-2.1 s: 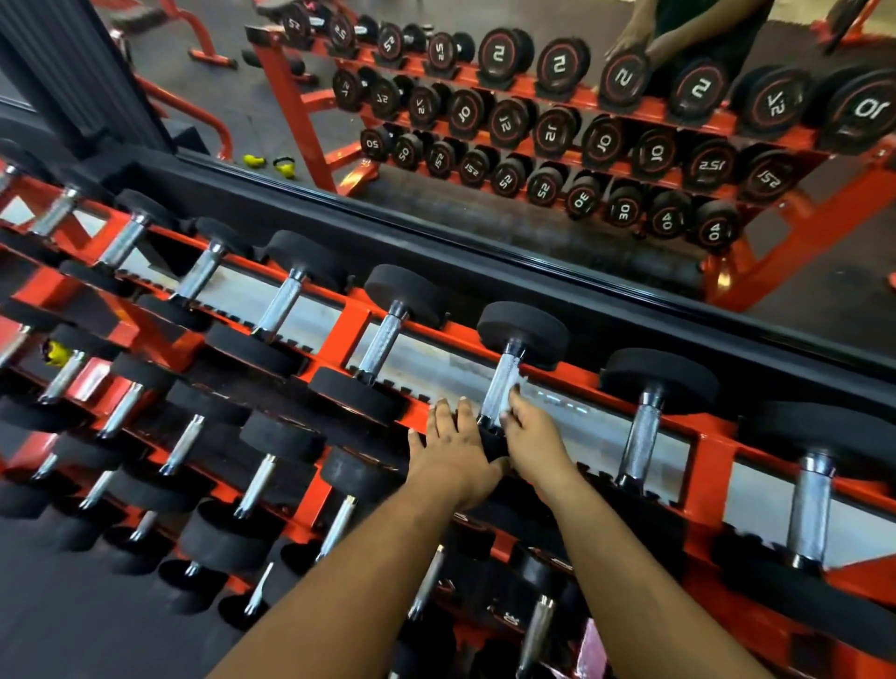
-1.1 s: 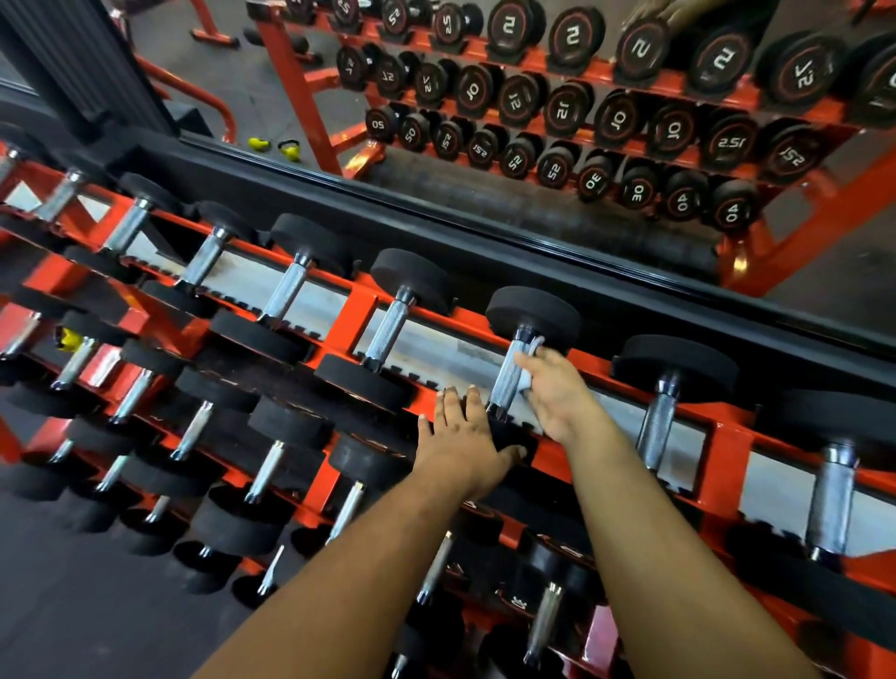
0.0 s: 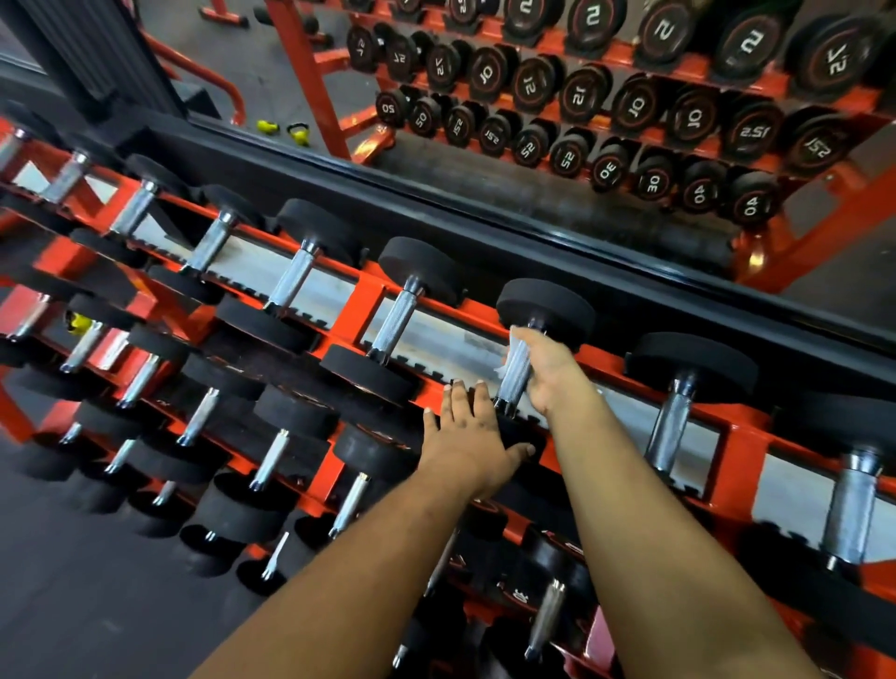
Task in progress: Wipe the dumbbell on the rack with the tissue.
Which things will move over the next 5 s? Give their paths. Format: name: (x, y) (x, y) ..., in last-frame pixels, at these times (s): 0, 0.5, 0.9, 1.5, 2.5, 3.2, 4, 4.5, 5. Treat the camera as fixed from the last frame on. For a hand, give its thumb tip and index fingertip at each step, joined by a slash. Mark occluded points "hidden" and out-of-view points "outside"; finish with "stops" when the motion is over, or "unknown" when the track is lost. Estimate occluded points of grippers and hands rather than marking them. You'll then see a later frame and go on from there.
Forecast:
white tissue: (515, 350) (515, 374) (514, 392) (518, 345) (505, 386) (507, 392) (519, 353) (529, 327) (549, 417)
left hand: (529, 439)/(477, 375) (530, 440)/(477, 376) (530, 439)/(476, 376) (530, 439)/(476, 373) (530, 438)/(476, 373) (532, 441)/(476, 373) (532, 438)/(477, 374) (530, 438)/(478, 372) (536, 456)/(488, 383)
right hand: (509, 328)/(505, 342) (514, 348)/(505, 360) (508, 378)/(501, 384) (539, 367)/(524, 337) (534, 415)/(502, 397) (528, 416)/(492, 390) (525, 331)/(509, 343) (532, 345)/(528, 332) (581, 440)/(539, 417)

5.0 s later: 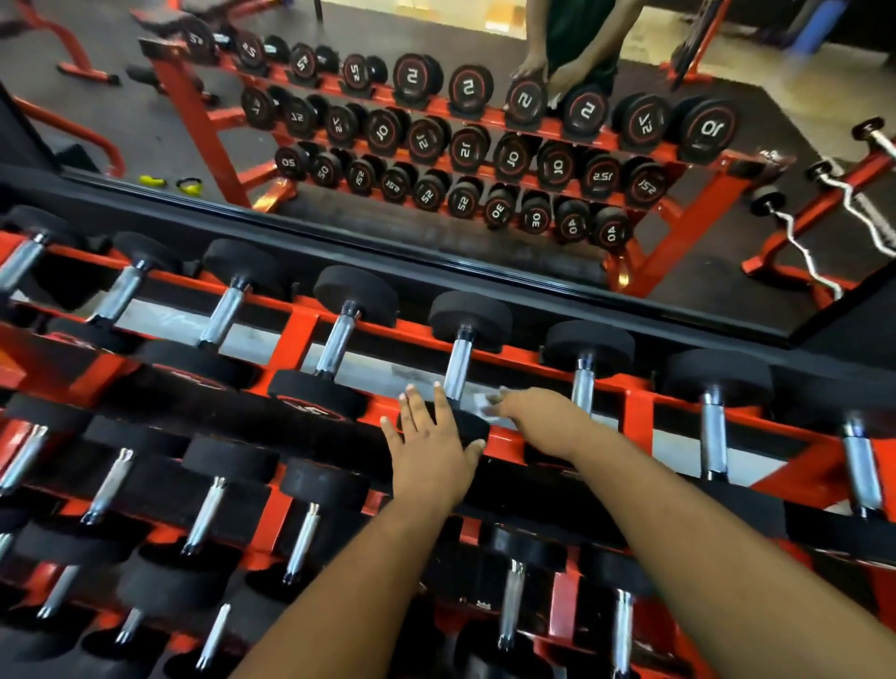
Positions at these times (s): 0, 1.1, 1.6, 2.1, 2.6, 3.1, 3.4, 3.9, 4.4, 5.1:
white tissue: (487, 403) (579, 393) (580, 404) (581, 413) (584, 381) (598, 376) (594, 410) (592, 381) (570, 397) (597, 424)
left hand: (483, 433)/(433, 378) (623, 462)/(550, 409) stops
right hand: (516, 416)/(479, 405) (608, 423)/(564, 398) (604, 434)/(562, 421) (618, 430)/(572, 420) (621, 408)/(574, 383) (597, 395)/(578, 388) (586, 406)/(573, 400) (581, 371)/(572, 373) (566, 386)/(563, 395) (579, 415)/(572, 421)

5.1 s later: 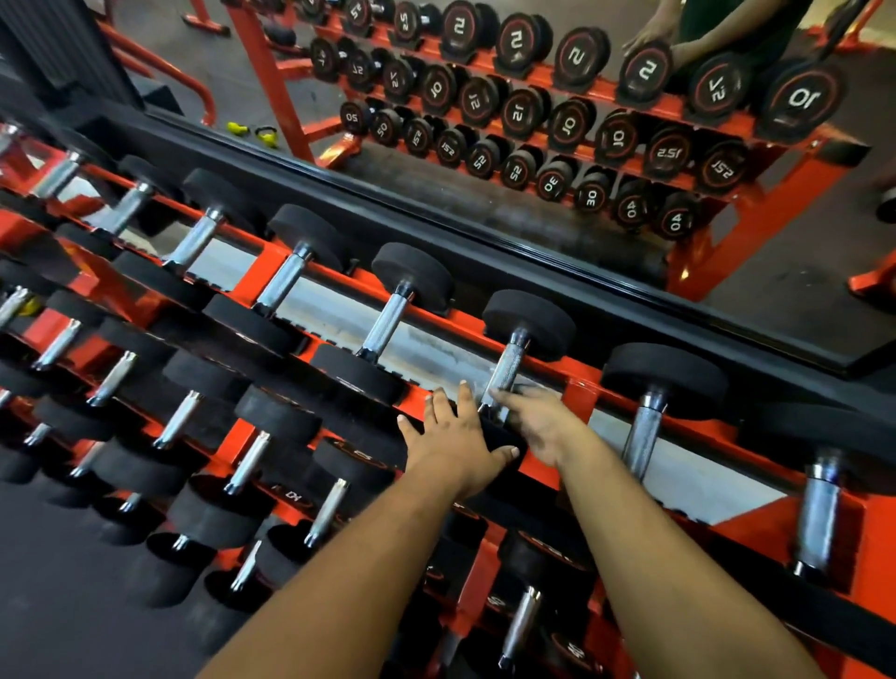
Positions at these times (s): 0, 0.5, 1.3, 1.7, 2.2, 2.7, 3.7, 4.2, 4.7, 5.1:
white tissue: (507, 403) (494, 355) (493, 382) (507, 373) (513, 393) (508, 408) outside outside outside outside
left hand: (516, 442)/(460, 377) (515, 443)/(460, 374) (515, 442)/(462, 377) (515, 442)/(462, 378) (516, 442)/(460, 378) (515, 443)/(460, 379) outside outside unknown
right hand: (489, 389)/(482, 395) (515, 374)/(485, 353) (518, 420)/(481, 391) (523, 404)/(489, 369) (517, 392)/(515, 375) (508, 415)/(499, 422) outside outside outside unknown

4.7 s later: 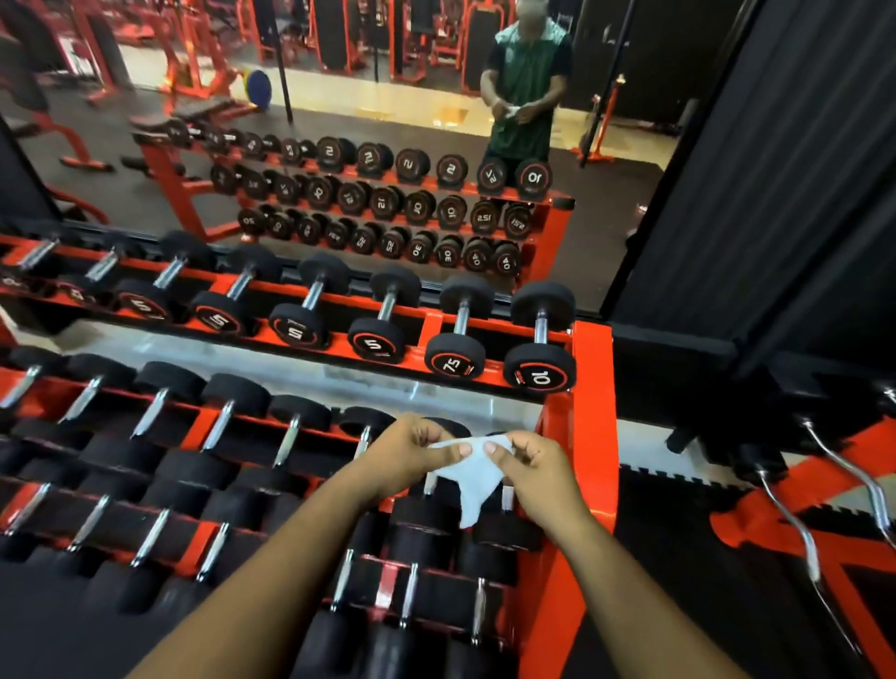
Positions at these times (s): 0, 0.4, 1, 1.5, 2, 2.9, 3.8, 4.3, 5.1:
white tissue: (475, 473) (540, 473) (605, 425) (560, 391) (568, 364) (558, 375) (632, 327) (641, 343) (587, 317)
left hand: (470, 444)/(456, 463) (536, 441)/(533, 444) (595, 401)/(602, 405) (547, 366)/(550, 374) (563, 353)/(546, 362) (551, 318)/(528, 337) (608, 337)/(631, 320) (640, 349)/(635, 339) (593, 313)/(581, 314)
right hand: (487, 443)/(485, 454) (560, 431)/(557, 445) (601, 390)/(605, 399) (570, 357)/(558, 360) (570, 335)/(571, 340) (547, 357)/(555, 362) (621, 306)/(643, 300) (648, 339)/(625, 319) (583, 309)/(578, 308)

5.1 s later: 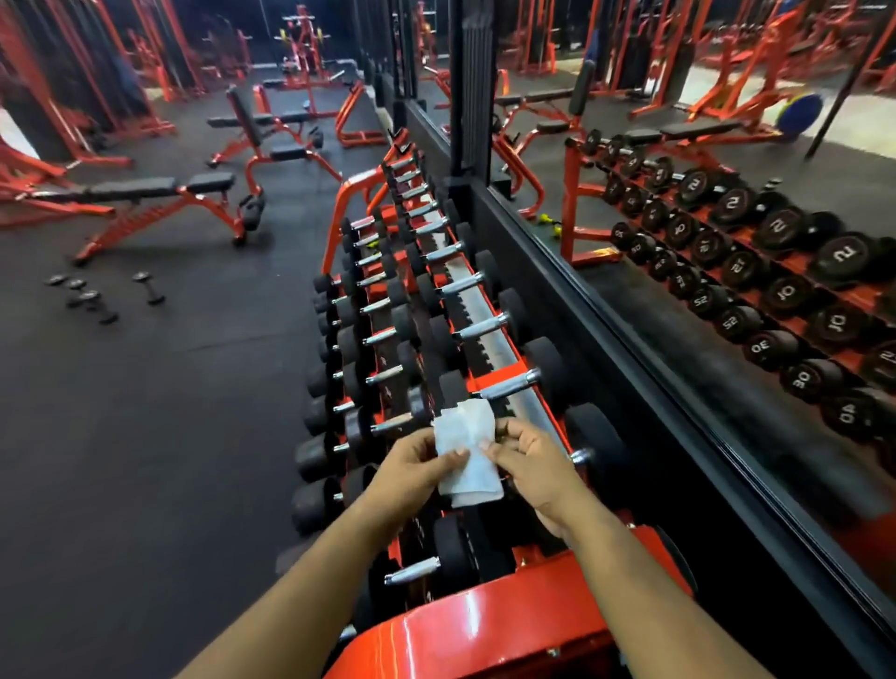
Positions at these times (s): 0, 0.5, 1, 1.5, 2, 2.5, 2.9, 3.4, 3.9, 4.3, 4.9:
white tissue: (468, 451) (460, 420) (470, 399) (480, 363) (481, 376) (481, 388) (482, 388) (483, 389) (508, 408) (513, 373) (513, 377)
left hand: (465, 450)/(469, 443) (440, 397)/(455, 405) (454, 411)/(450, 398) (480, 415)/(455, 361) (473, 421)/(454, 363) (476, 418)/(454, 361) stops
right hand: (482, 443)/(474, 432) (495, 402)/(475, 400) (474, 398)/(463, 387) (490, 368)/(478, 347) (478, 395)/(474, 388) (484, 400)/(483, 387) (486, 396)/(506, 381) (490, 394)/(479, 375) (517, 412)/(505, 394) (515, 366)/(517, 362) (521, 366)/(512, 364)

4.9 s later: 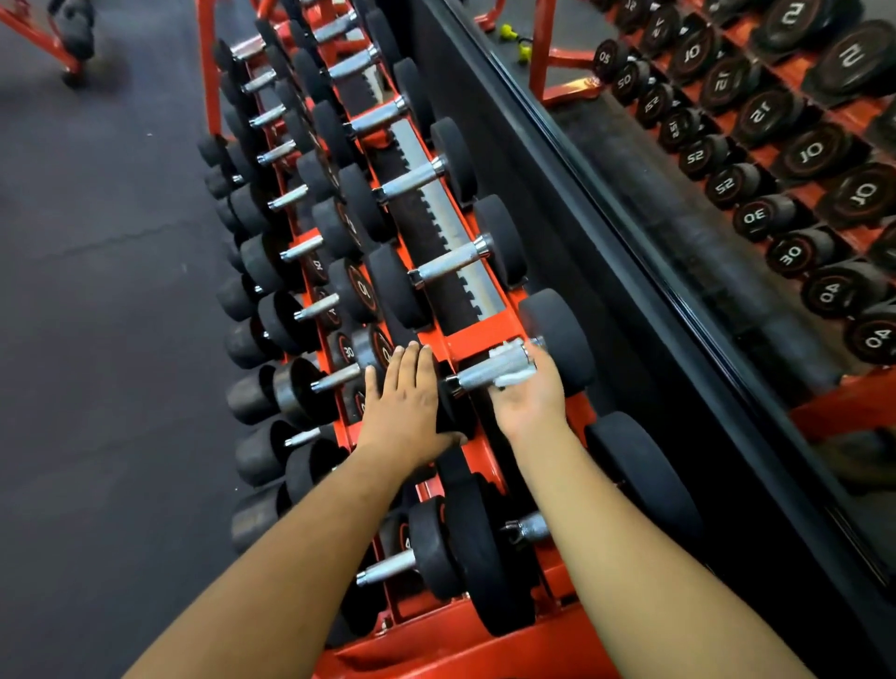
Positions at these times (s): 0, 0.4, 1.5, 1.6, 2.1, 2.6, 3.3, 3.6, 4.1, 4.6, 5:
white tissue: (510, 364) (502, 360) (488, 361) (490, 334) (474, 362) (469, 368) (468, 372) (462, 368) (480, 389) (493, 364) (474, 372)
left hand: (465, 432)/(419, 341) (464, 432)/(420, 341) (466, 432)/(420, 342) (464, 432)/(419, 342) (463, 434)/(420, 343) (452, 445)/(420, 345) (447, 441)/(419, 345) (442, 432)/(422, 344) (444, 420)/(420, 342) (449, 440)/(420, 341) (447, 440)/(420, 341)
right hand: (519, 345)/(508, 346) (506, 338)/(494, 346) (493, 376)/(481, 344) (509, 361)/(496, 321) (467, 426)/(467, 364) (489, 414)/(474, 368) (495, 399)/(474, 355) (470, 403)/(448, 366) (477, 387)/(473, 373) (503, 338)/(493, 351) (477, 350)/(463, 360)

